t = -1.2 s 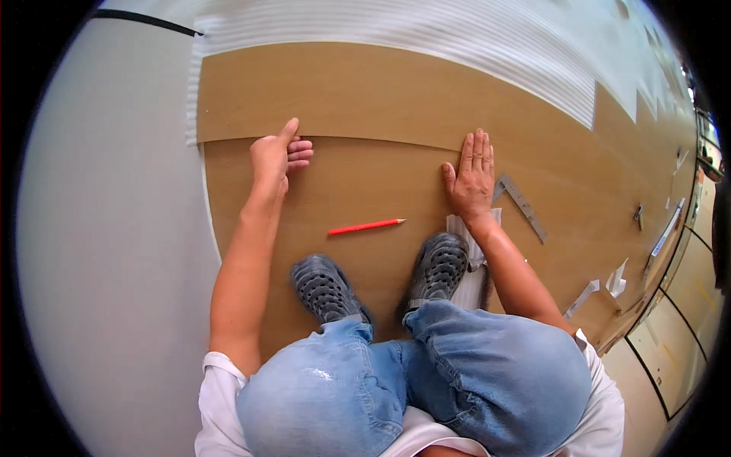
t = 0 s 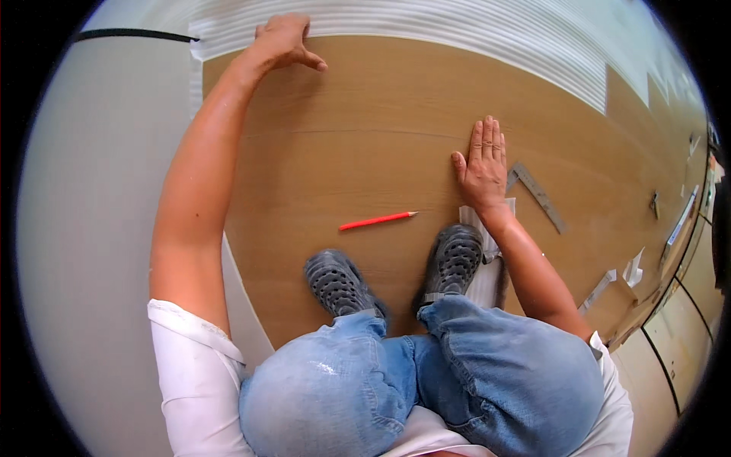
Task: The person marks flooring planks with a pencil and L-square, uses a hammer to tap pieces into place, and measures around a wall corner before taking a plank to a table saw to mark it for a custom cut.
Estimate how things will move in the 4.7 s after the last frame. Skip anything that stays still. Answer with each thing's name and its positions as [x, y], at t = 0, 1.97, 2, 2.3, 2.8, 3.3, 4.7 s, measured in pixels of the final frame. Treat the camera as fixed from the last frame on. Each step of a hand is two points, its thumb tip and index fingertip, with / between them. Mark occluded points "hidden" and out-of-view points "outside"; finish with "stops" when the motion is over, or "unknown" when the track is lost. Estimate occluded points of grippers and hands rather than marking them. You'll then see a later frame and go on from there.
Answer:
shorter wood flooring plank: [360, 83] [412, 84] [413, 83] [406, 86] [375, 85] [403, 85] [329, 88]
claw hammer with dark brown handle: [498, 268] [512, 267] [512, 267] [521, 262] [565, 171] [503, 5] [524, 136]
left hand: [317, 66]/[300, 35] [291, 68]/[291, 35] [293, 70]/[292, 38] [298, 75]/[295, 42] [302, 79]/[302, 41] [301, 82]/[307, 36] [238, 91]/[250, 49]
right hand: [456, 151]/[480, 122] [494, 266]/[507, 256] [494, 268]/[507, 257] [505, 262]/[516, 255] [551, 145]/[558, 145] [502, 16]/[505, 17] [521, 132]/[529, 129]

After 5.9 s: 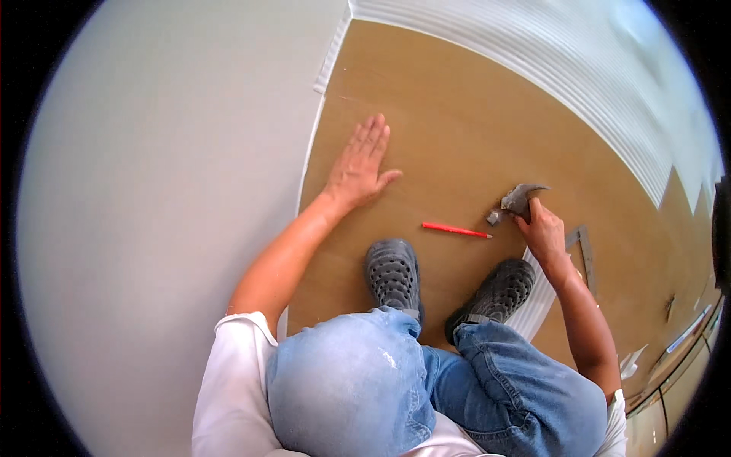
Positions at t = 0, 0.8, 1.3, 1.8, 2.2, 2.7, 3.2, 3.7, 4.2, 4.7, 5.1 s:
claw hammer with dark brown handle: [533, 222] [536, 215] [532, 212] [534, 213] [533, 214] [534, 215] [532, 215] [534, 217] [535, 214] [526, 228] [579, 315]
red pencil: [457, 231] [457, 231] [457, 231] [457, 231] [457, 231] [457, 231] [457, 231] [457, 231] [457, 231] [457, 231] [438, 236]
left hand: [392, 158]/[377, 116] [375, 120]/[361, 102] [362, 115]/[344, 96] [374, 119]/[357, 98] [367, 117]/[347, 96] [349, 124]/[343, 100] [340, 120]/[337, 97] [369, 134]/[371, 108] [400, 103]/[380, 73] [385, 50]/[354, 24] [420, 120]/[415, 82]
right hand: [517, 218]/[531, 209] [519, 219]/[532, 209] [517, 218]/[530, 206] [518, 216]/[531, 205] [517, 217]/[531, 204] [518, 218]/[532, 206] [516, 217]/[530, 206] [518, 219]/[532, 206] [519, 218]/[532, 206] [502, 225]/[511, 214] [441, 248]/[441, 237]

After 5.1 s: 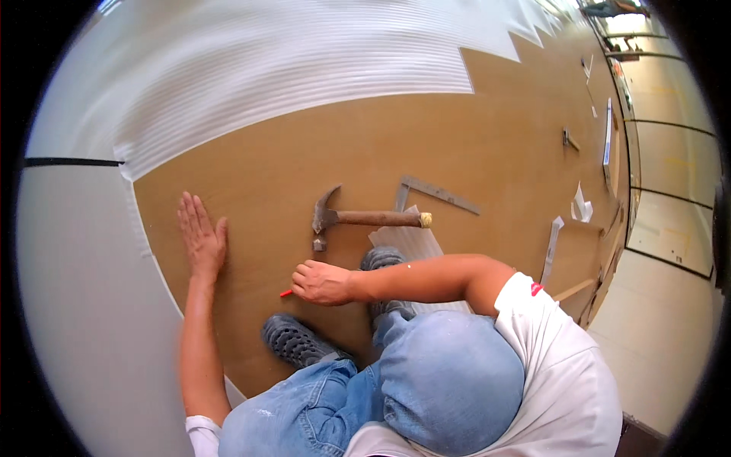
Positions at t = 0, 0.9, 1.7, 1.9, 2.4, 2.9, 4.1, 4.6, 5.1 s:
red pencil: [299, 288] [380, 200] [456, 235] [462, 233] [515, 141] [495, 121] [549, 98] [541, 89] [540, 87]
left hand: [218, 218]/[193, 196] [240, 261]/[218, 222] [218, 230]/[213, 209] [281, 156]/[287, 134] [357, 92]/[359, 75] [342, 101]/[352, 82] [511, 77]/[517, 74] [512, 80]/[516, 77] [552, 55]/[554, 51]
right hand: [310, 294]/[303, 286] [368, 213]/[378, 203] [451, 233]/[460, 234] [460, 227]/[468, 229] [510, 132]/[512, 130] [495, 115]/[502, 112] [542, 85]/[545, 85] stops

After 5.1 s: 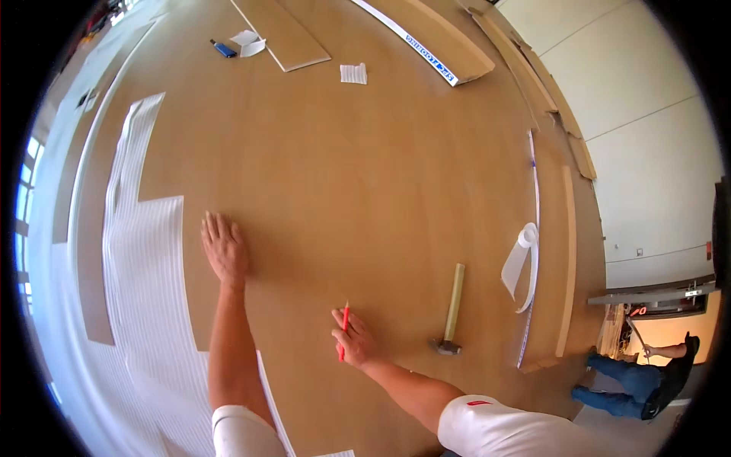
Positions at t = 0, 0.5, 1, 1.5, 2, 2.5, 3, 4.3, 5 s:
red pencil: [344, 331] [343, 335] [295, 71] [295, 94] [328, 96] [337, 90] hidden hidden hidden
long wood flooring plank: [275, 18] [275, 18] [271, 22] [269, 30] [269, 37] [266, 44] [269, 54] [378, 349] [406, 396]
left hand: [233, 233]/[217, 218] [238, 239]/[224, 224] [241, 249]/[227, 232] [247, 251]/[231, 233] [245, 250]/[231, 232] stops
right hand: [336, 339]/[337, 333] [331, 338]/[332, 330] [284, 83]/[293, 66] [281, 103]/[292, 88] [295, 116]/[322, 92] [306, 110]/[324, 103] [326, 125]/[336, 129] [430, 413]/[434, 414] [443, 429]/[432, 420]

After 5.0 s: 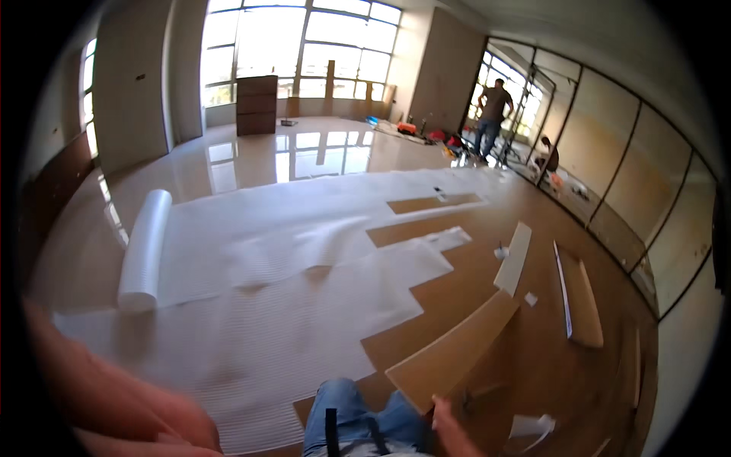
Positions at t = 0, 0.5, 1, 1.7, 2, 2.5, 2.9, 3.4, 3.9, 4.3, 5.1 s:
red pencil: hidden [433, 397] [433, 406] [365, 409] [331, 407] [334, 409] [336, 410] [338, 411] [327, 416] [328, 416] [342, 408]
long wood flooring plank: [463, 346] [458, 349] [400, 367] [231, 353] [217, 362] [219, 388] [216, 406] [226, 427] stops
left hand: [189, 418]/[173, 386] [318, 375]/[310, 353] [339, 415]/[340, 413] [226, 418]/[228, 396] [238, 392]/[235, 390] [184, 410]/[185, 410] [186, 422]/[188, 419] [168, 432]/[172, 428] [165, 432]/[169, 428] [164, 434]/[168, 430] [185, 432]/[187, 429]
right hand: [436, 396]/[434, 394] [417, 386]/[412, 386] [430, 390]/[418, 391] [364, 387]/[354, 384] [315, 391]/[303, 388] [396, 348]/[391, 350] [334, 370]/[335, 371] [325, 418]/[331, 404] [321, 426]/[318, 413] [319, 426]/[318, 414] [340, 406]/[345, 410]

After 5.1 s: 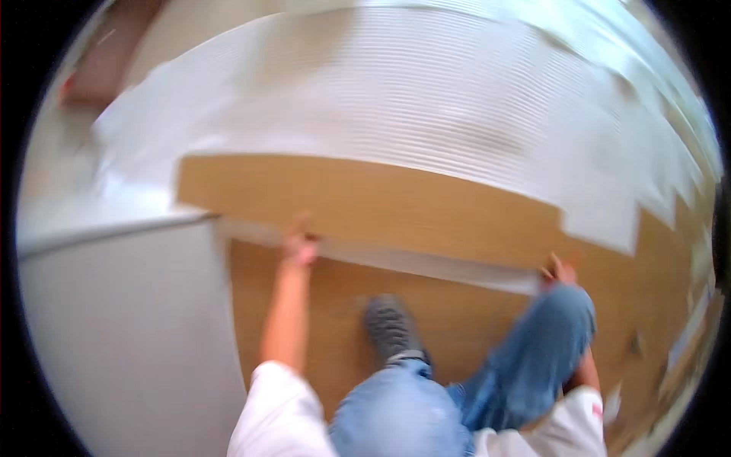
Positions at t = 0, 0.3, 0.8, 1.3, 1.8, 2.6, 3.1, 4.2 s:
red pencil: [558, 259] [561, 257] [566, 254] [575, 258] [548, 282] [511, 437] [495, 389] [303, 164]
long wood flooring plank: [371, 206] [355, 202] [365, 202] [376, 204] [388, 233] [374, 220] stops
metal L-square: hidden hidden hidden hidden hidden [494, 416] hidden [282, 218]
left hand: [302, 215]/[305, 209] [304, 227]/[306, 221] [327, 230]/[331, 241] [333, 220]/[318, 196] [310, 245]/[306, 224] [324, 235]/[319, 215] [302, 254]/[297, 235] [269, 255]/[259, 244]
right hand: [555, 253]/[557, 262] [548, 259]/[546, 257] [551, 260]/[555, 252] [546, 269]/[553, 259] [533, 285]/[543, 265] [510, 411]/[512, 413] [498, 383]/[501, 385] [291, 199]/[300, 175]

